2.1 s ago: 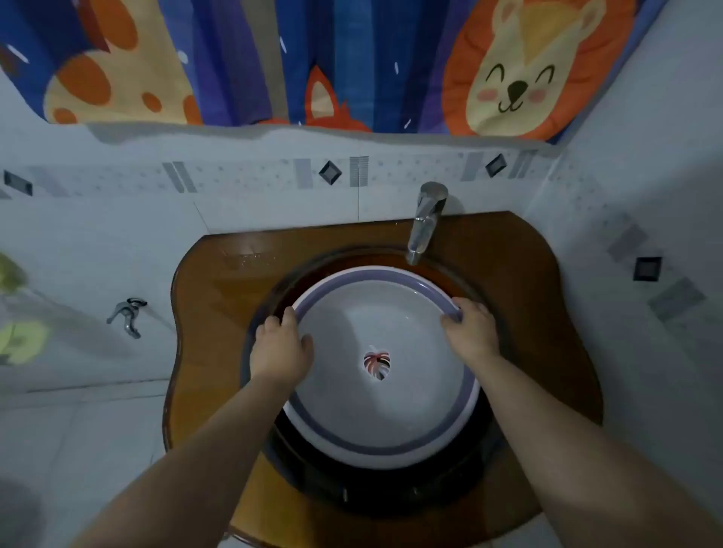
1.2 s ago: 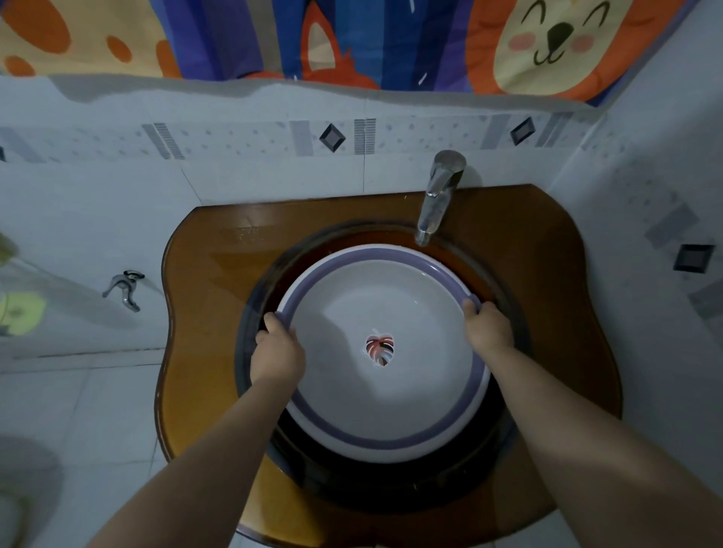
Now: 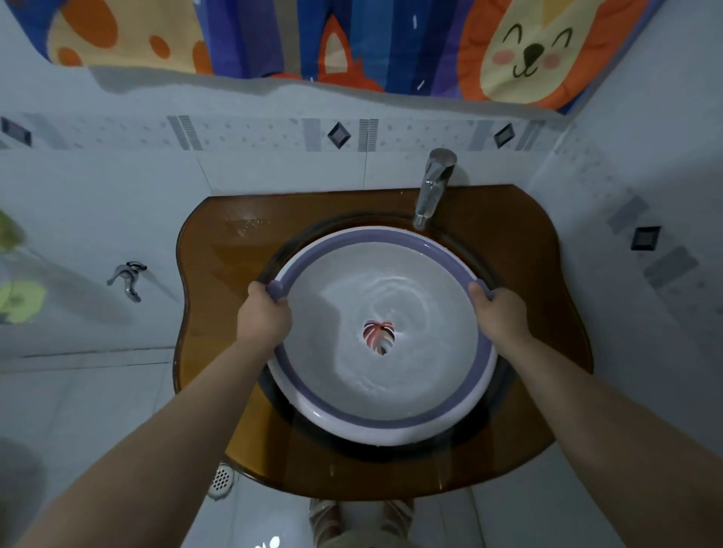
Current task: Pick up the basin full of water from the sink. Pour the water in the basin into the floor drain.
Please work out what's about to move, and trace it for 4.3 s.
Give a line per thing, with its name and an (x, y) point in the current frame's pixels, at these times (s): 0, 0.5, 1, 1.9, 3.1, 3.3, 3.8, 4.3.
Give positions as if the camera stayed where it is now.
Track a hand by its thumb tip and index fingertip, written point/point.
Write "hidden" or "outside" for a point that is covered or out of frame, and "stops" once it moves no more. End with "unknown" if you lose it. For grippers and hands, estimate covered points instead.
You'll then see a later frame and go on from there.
white basin with purple rim: (380, 336) (369, 343) (307, 341) (8, 490) (6, 532) (51, 516) (139, 478) (165, 463)
left hand: (278, 298)/(266, 290) (258, 290)/(247, 285) (149, 306)/(161, 327) outside outside outside (52, 540)/(76, 543) (93, 514)/(111, 519)
right hand: (473, 282)/(477, 311) (474, 278)/(482, 309) (400, 240)/(407, 269) (80, 307)/(123, 322) (40, 411)/(63, 424) (76, 412)/(99, 423) (151, 406)/(170, 411) (177, 400)/(192, 406)

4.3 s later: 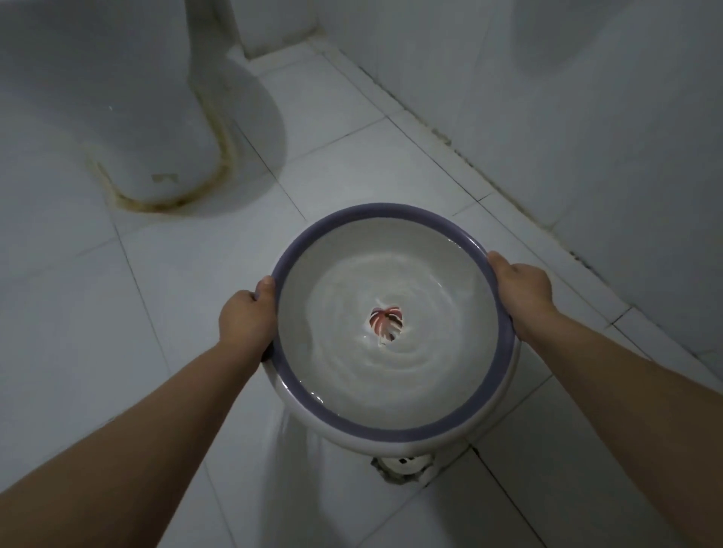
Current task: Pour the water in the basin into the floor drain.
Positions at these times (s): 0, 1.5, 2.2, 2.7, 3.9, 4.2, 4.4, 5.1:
white basin with purple rim: (387, 324) (400, 338) (408, 340) (410, 338) (408, 338) stops
left hand: (261, 273)/(266, 308) (279, 298)/(284, 330) (286, 300)/(288, 333) (287, 298)/(285, 325) (285, 293)/(281, 320) (285, 291)/(279, 318) stops
right hand: (492, 254)/(489, 288) (504, 267)/(506, 300) (514, 268)/(521, 304) (519, 267)/(526, 305) (518, 270)/(521, 299) (519, 269)/(527, 306) stops

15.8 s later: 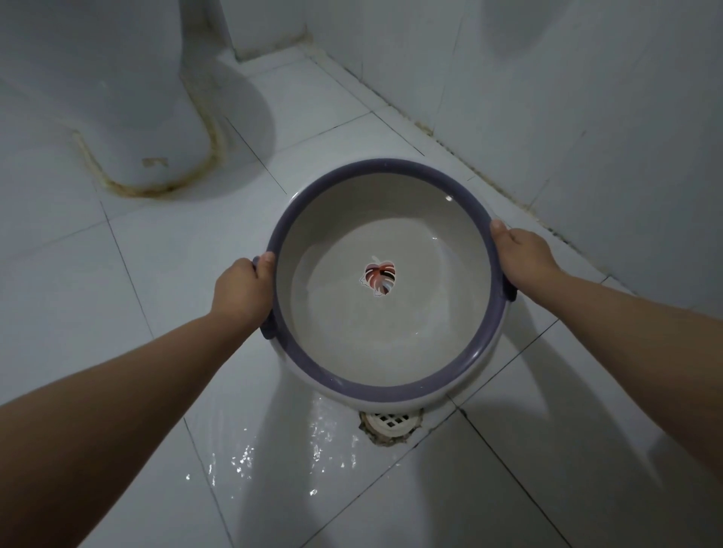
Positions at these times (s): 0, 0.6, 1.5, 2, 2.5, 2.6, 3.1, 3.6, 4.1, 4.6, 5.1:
left hand: (263, 246)/(258, 272) (262, 243)/(257, 271) (260, 245)/(257, 274) (259, 245)/(257, 272) (258, 247)/(256, 274) (257, 247)/(256, 273) (257, 248)/(254, 275) (256, 249)/(255, 279) (255, 248)/(255, 277) (256, 251)/(254, 282) (260, 257)/(258, 287)

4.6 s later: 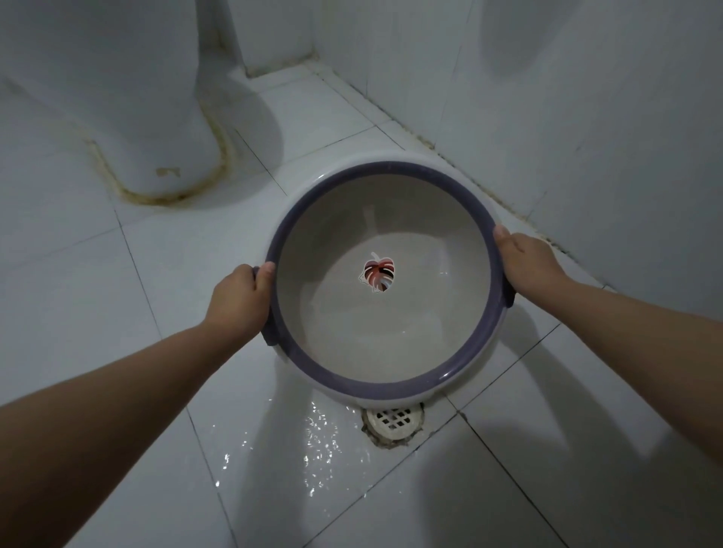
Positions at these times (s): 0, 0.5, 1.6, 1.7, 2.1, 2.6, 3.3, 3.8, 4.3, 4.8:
white basin with purple rim: (382, 277) (384, 278) (383, 277) (384, 276) (386, 277) (387, 276) (390, 279) (394, 282) stops
left hand: (266, 256)/(263, 285) (269, 261)/(266, 290) (272, 265)/(267, 292) (271, 264)/(267, 291) (274, 267)/(268, 292) (280, 306)/(266, 300) (285, 313)/(264, 307) (287, 320)/(263, 313) (288, 327)/(276, 310) (284, 329)/(274, 311)
right hand: (497, 224)/(495, 254) (499, 226)/(498, 259) (502, 264)/(496, 258) (505, 265)/(498, 257) (505, 265)/(500, 258) (509, 276)/(503, 263) (517, 290)/(516, 275) (522, 292)/(532, 277) (527, 294)/(532, 280) (523, 296)/(530, 287)

